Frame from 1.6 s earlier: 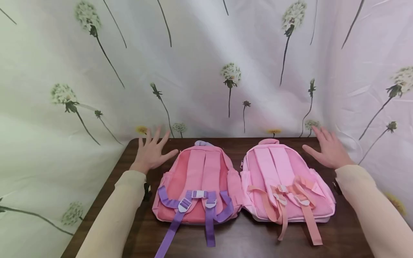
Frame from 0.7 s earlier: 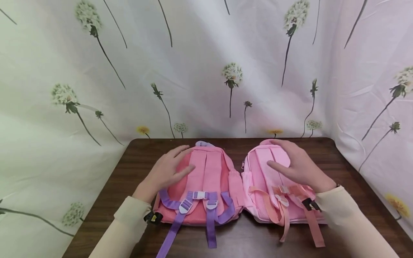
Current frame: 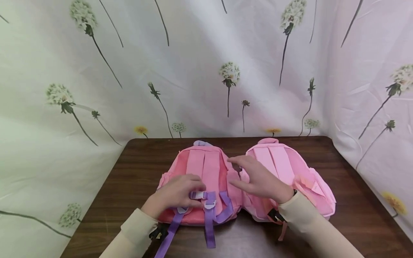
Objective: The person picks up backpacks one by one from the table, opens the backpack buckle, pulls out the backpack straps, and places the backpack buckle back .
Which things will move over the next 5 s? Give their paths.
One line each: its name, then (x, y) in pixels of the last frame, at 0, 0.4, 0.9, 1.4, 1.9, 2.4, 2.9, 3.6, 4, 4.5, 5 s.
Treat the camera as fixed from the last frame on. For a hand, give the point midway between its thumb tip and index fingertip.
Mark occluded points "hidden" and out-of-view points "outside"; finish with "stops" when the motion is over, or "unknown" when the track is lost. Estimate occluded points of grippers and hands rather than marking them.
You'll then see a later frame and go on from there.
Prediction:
lavender pronged buckle clip: (197, 195) (198, 194) (197, 191) (198, 190) (197, 189) (197, 189) (195, 188) (196, 193) (194, 192) (191, 181) (192, 174)
left hand: (196, 199) (196, 196) (195, 193) (197, 193) (194, 192) (192, 190) (188, 187) (187, 194) (187, 194) (185, 184) (184, 177)
right hand: (220, 171) (209, 180) (198, 194) (197, 193) (197, 192) (192, 191) (193, 189) (196, 187) (196, 187) (198, 188) (194, 181)

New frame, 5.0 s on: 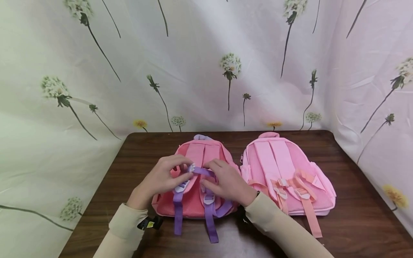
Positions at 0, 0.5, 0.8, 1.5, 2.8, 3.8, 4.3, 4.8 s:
lavender pronged buckle clip: (192, 168) (194, 170) (194, 170) (197, 173) stops
left hand: (185, 172) (187, 174) (187, 173) (190, 176) stops

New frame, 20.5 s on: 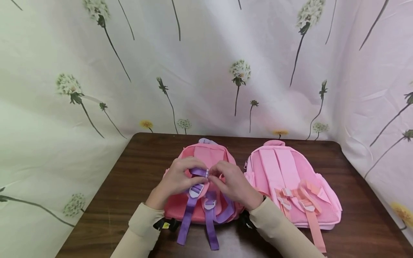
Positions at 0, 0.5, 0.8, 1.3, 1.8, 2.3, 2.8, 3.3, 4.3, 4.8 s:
left hand: (200, 176) (199, 176) (200, 177) (199, 177) (197, 175) (195, 175) (195, 173) (194, 172) (192, 167) (192, 166)

